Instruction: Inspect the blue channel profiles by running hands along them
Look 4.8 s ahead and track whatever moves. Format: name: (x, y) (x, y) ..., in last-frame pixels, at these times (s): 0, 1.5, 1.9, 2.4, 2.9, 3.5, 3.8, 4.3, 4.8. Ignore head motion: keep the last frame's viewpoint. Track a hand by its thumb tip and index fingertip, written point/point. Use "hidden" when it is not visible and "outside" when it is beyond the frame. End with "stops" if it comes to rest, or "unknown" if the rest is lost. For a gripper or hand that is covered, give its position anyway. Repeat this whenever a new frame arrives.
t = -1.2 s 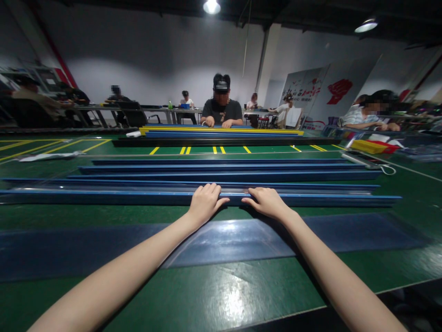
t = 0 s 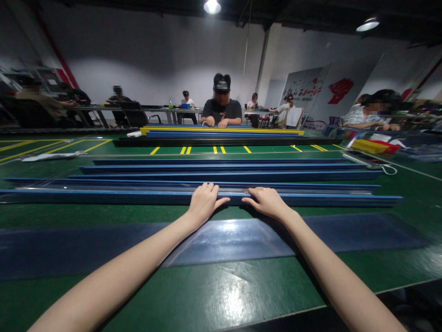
long blue channel profile: (207, 196) (206, 195) (206, 195) (206, 195) (206, 195) (214, 194) (219, 195) stops
right hand: (244, 199)/(249, 198) (243, 199)/(248, 197) (243, 200)/(246, 195) (244, 200)/(247, 196) (244, 199)/(249, 198) (254, 198)/(261, 200) (259, 198)/(267, 201) (253, 197)/(263, 199) (240, 200)/(248, 199)

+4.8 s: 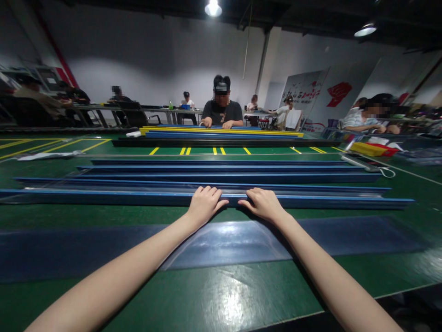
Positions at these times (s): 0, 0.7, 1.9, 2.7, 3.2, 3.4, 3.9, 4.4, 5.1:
long blue channel profile: (217, 196) (225, 196) (225, 197) (233, 197) (240, 197) stops
left hand: (228, 202)/(219, 199) (228, 202)/(228, 194) (228, 202)/(220, 197) (228, 202)/(226, 194) (226, 201)/(223, 193) (226, 201)/(222, 194) (226, 201)/(222, 192) (228, 202)/(221, 195) (228, 203)/(221, 197)
right hand: (240, 202)/(248, 200) (249, 200)/(259, 201) (244, 203)/(251, 201) (249, 202)/(254, 201) (256, 201)/(265, 203) stops

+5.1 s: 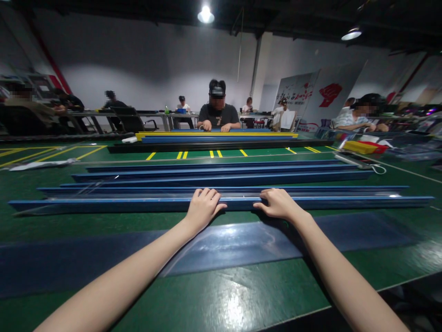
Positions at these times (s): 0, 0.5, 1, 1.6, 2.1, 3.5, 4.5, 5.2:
right hand: (254, 204)/(264, 205) (255, 204)/(262, 202) (255, 205)/(262, 201) (255, 205)/(262, 201) (255, 205)/(262, 201) (246, 206)/(248, 203) stops

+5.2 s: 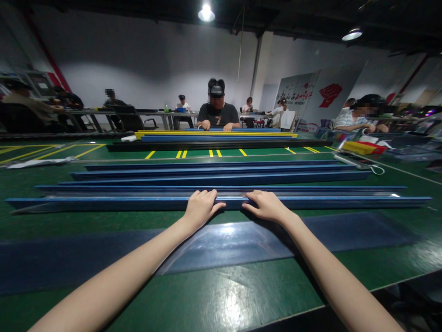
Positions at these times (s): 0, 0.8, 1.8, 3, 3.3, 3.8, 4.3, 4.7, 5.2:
long blue channel profile: (232, 200) (234, 199) (234, 200) (237, 199) (245, 199) (251, 198) (250, 199) (251, 199) (260, 199)
right hand: (244, 205)/(246, 202) (244, 205)/(245, 201) (244, 205)/(247, 202) (248, 204)/(254, 201) (257, 203)/(263, 201) (263, 202)/(269, 200) (245, 202)/(252, 200) (242, 202)/(246, 201) (250, 200)/(254, 201)

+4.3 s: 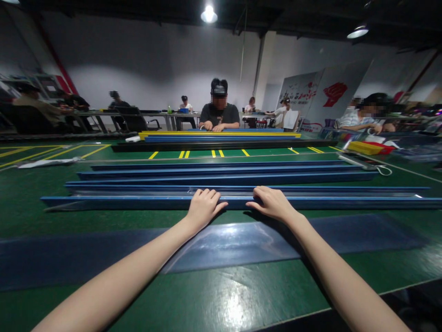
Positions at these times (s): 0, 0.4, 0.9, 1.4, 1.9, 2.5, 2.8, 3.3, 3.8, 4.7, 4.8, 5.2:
long blue channel profile: (253, 199) (254, 199) (263, 200) (271, 200) stops
right hand: (248, 203)/(255, 200) (245, 202)/(249, 201) (253, 201)/(257, 201) (261, 201)/(266, 201) (249, 203)/(255, 203) stops

